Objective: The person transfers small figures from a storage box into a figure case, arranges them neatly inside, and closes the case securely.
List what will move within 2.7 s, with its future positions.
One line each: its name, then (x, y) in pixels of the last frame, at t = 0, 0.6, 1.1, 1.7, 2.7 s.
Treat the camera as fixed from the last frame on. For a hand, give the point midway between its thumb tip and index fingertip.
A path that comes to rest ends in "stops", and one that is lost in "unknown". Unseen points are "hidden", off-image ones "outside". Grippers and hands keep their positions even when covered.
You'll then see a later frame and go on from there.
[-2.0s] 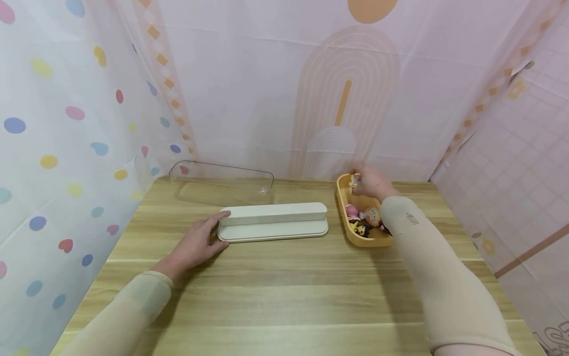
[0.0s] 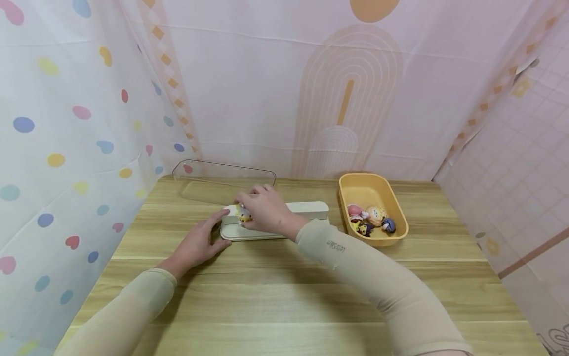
white and yellow figure: (243, 214) (238, 225) stops
right hand: (226, 213) (223, 222) (219, 225) (221, 222) (321, 188)

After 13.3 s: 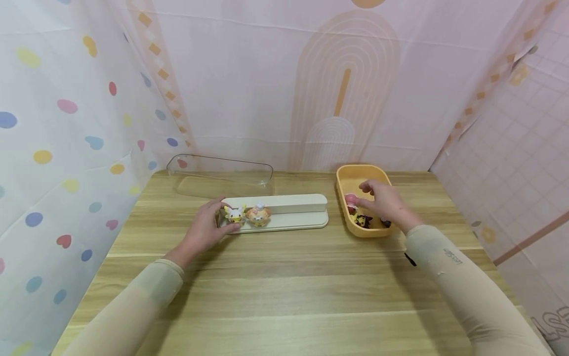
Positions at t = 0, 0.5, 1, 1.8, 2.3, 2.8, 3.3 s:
pink figure: (351, 203) (353, 201) (352, 198) (353, 194) (356, 195) (357, 191) (364, 188)
right hand: (343, 194) (334, 205) (335, 200) (331, 193) (338, 197) (338, 190) (347, 188)

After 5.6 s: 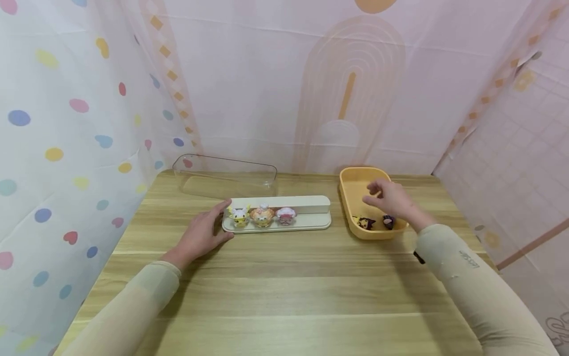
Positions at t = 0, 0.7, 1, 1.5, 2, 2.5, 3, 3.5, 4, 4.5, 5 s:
dark purple and yellow figure: (365, 222) (363, 217) (361, 210) (359, 204) (355, 190) (310, 211) (305, 212) stops

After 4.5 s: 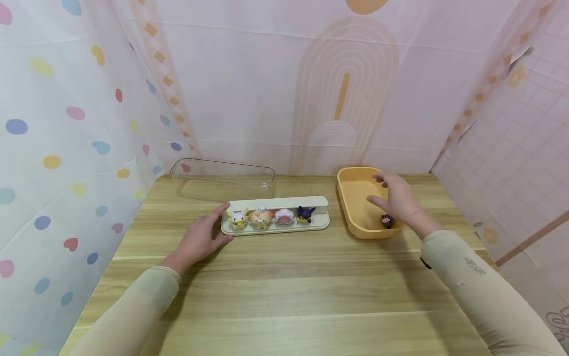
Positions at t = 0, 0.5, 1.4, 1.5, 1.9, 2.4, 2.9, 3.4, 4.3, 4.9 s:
small dark blue figure: (387, 221) (387, 221) (375, 212) (373, 211) (371, 210) (368, 209) (368, 205) (366, 208) (365, 206) (337, 204)
right hand: (355, 188) (369, 207) (360, 209) (358, 209) (355, 208) (354, 209) (353, 204) (351, 207) (352, 206) (326, 205)

